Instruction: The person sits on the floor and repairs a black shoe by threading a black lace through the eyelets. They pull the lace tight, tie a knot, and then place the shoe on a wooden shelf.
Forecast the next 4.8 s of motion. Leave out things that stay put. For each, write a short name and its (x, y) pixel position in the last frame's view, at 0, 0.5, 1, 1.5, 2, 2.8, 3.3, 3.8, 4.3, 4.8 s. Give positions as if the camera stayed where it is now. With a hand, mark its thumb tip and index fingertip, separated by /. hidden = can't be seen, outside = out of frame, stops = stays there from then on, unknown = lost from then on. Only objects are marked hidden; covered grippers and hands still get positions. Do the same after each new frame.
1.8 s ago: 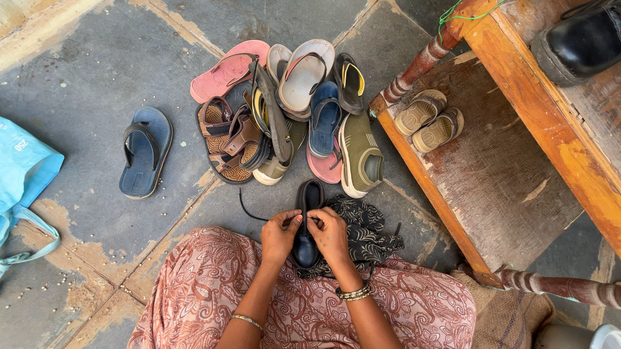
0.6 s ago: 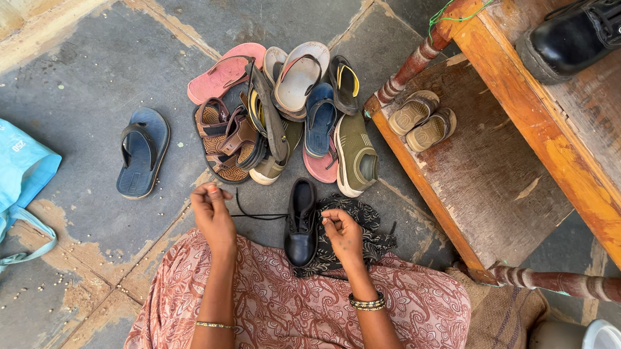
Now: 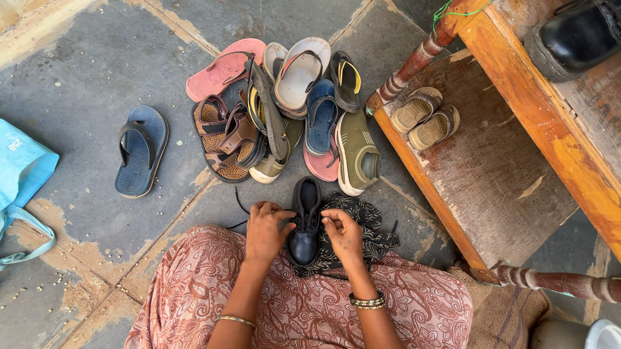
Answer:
black shoelace: (302, 220) (304, 219) (303, 219) (305, 216) (310, 214) stops
left hand: (292, 227)/(293, 215) (297, 214)/(295, 217) (268, 201)/(288, 196) (283, 204)/(295, 190) (308, 212)/(310, 202) (307, 218)/(311, 211) (308, 218)/(313, 205) (307, 215)/(311, 205) (309, 213)/(313, 201) (308, 211)/(309, 196)
right hand: (326, 221)/(323, 213) (321, 220)/(316, 204) (323, 217)/(314, 209) (321, 216)/(312, 206) (317, 214)/(318, 208) (324, 216)/(323, 208) (324, 215)/(323, 208) (323, 215)/(322, 208) (321, 214)/(318, 210) (322, 216)/(321, 213)

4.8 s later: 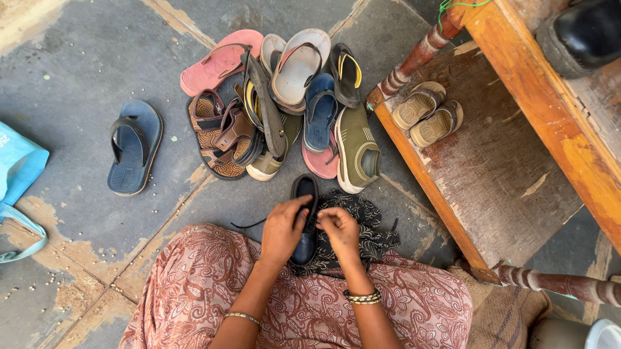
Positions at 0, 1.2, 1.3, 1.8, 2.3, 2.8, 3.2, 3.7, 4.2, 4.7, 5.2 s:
black leather shoe: (305, 220) (301, 221) (301, 221) (301, 221) (301, 221) (305, 212) (303, 209) (307, 217) (316, 226) (325, 226) (319, 224)
black shoelace: (312, 215) (309, 215) (309, 216) (302, 219) (303, 219) (306, 213) (303, 211) (310, 215) (318, 223) (330, 223) (327, 217)
left hand: (306, 211)/(308, 196) (269, 210)/(273, 209) (267, 208)/(273, 209) (277, 214)/(276, 204) (294, 210)/(286, 212) (289, 207)/(292, 212) (287, 209)/(288, 212) (298, 204)/(293, 207) (299, 217)/(303, 218) (323, 217)/(317, 219) (317, 213)/(319, 210)
right hand: (321, 214)/(320, 212) (409, 222)/(410, 221) (408, 223)/(409, 223) (362, 213)/(375, 195) (314, 215)/(315, 216) (325, 214)/(321, 216) (327, 215)/(325, 213) (339, 210)/(335, 210) (336, 226)/(334, 224) (353, 218)/(350, 218) (348, 209)/(341, 209)

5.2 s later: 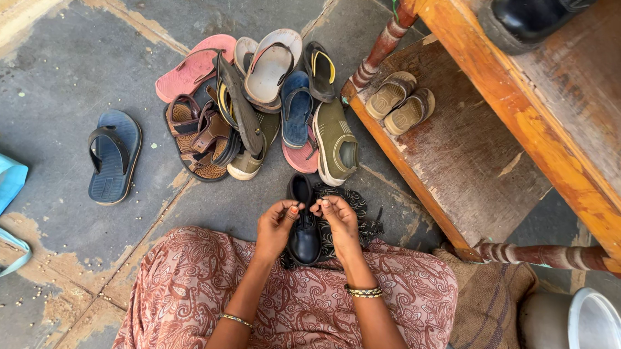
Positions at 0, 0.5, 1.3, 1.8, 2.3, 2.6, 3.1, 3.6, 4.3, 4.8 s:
left hand: (297, 208)/(299, 205) (312, 219)/(307, 210) (274, 190)/(280, 195) (296, 206)/(299, 204) (297, 208)/(294, 208) (295, 208)/(291, 209) (289, 205)/(281, 204) (286, 210)/(277, 214) (287, 206)/(277, 210) (285, 204)/(276, 210)
right hand: (325, 202)/(318, 202) (311, 205)/(307, 200) (334, 201)/(330, 199) (335, 206)/(326, 219) (301, 215)/(297, 200) (299, 215)/(302, 192) (318, 211)/(315, 201) (339, 216)/(339, 214) (336, 207)/(334, 211) (342, 203)/(342, 209)

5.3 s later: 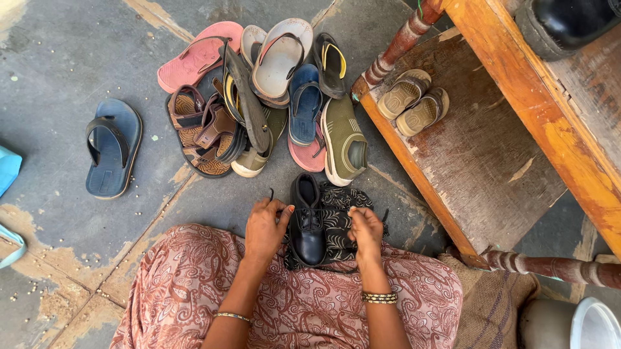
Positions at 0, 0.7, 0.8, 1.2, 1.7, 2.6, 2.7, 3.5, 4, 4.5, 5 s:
left hand: (292, 208)/(282, 211) (305, 217)/(300, 204) (305, 218)/(299, 205) (303, 217)/(299, 201) (297, 213)/(294, 211) (290, 197)/(300, 204) (288, 197)/(297, 204) (285, 197)/(292, 198) (305, 208)/(309, 201) (309, 210)/(300, 196) (309, 208)/(298, 184)
right hand: (352, 209)/(351, 214) (310, 215)/(309, 200) (310, 215)/(309, 201) (312, 214)/(316, 209) (327, 220)/(322, 209) (335, 205)/(326, 207) (338, 201)/(329, 206) (334, 200)/(327, 201) (316, 206)/(313, 197) stops

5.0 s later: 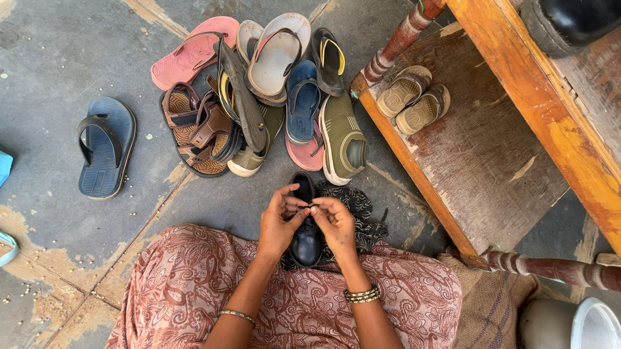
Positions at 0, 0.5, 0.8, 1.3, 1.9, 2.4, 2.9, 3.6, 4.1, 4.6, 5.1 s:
black leather shoe: (305, 220) (305, 220) (305, 220) (305, 220) (305, 220) (305, 220) (304, 227) (332, 251) (394, 250) (417, 215) (502, 195)
black shoelace: (309, 207) (303, 206) (304, 207) (299, 210) (303, 215) (304, 216) (306, 225) (338, 253) (403, 261) (421, 218) (511, 194)
left hand: (308, 211)/(298, 186) (306, 208)/(294, 186) (305, 210)/(299, 195) (299, 204)/(288, 191) (291, 202)/(282, 196) (287, 202)/(274, 202) (291, 226)/(297, 199) (301, 224)/(324, 215) (387, 272)/(349, 171) (404, 234)/(369, 166) (486, 230)/(446, 152)
right hand: (314, 209)/(314, 200) (307, 214)/(309, 205) (308, 213)/(310, 209) (301, 221)/(308, 210) (322, 222)/(325, 219) (323, 220)/(324, 217) (321, 222)/(305, 203) (358, 225)/(349, 221) (403, 233)/(409, 220) (432, 212)/(452, 160) (497, 186)/(500, 154)

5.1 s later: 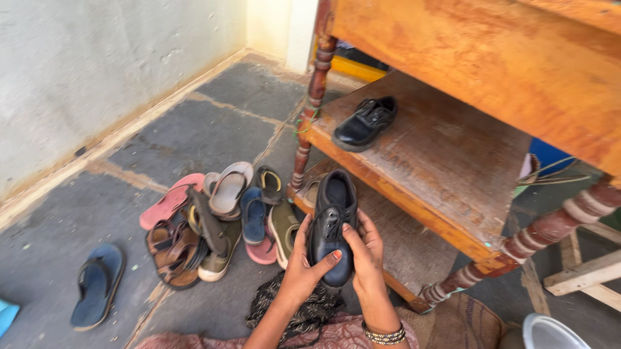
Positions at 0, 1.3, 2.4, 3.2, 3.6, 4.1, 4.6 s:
black leather shoe: (334, 227) (421, 165) stops
black leather shoe: (366, 123) (366, 123) (348, 165) (288, 257) (276, 281) (269, 294) (264, 293)
black shoelace: (332, 224) (429, 150) (429, 150) (429, 150) (429, 150) hidden hidden
left hand: (340, 253)/(311, 212) (369, 175)/(362, 151) (353, 200)/(323, 179) (293, 292)/(265, 271) (277, 316)/(262, 295) (275, 322)/(254, 291) (274, 326)/(253, 291)
right hand: (345, 225)/(350, 206) (393, 207)/(422, 181) (399, 208)/(427, 184) (289, 281)/(298, 261) (281, 297)/(286, 283) (278, 301)/(286, 294) (271, 291)/(274, 283)

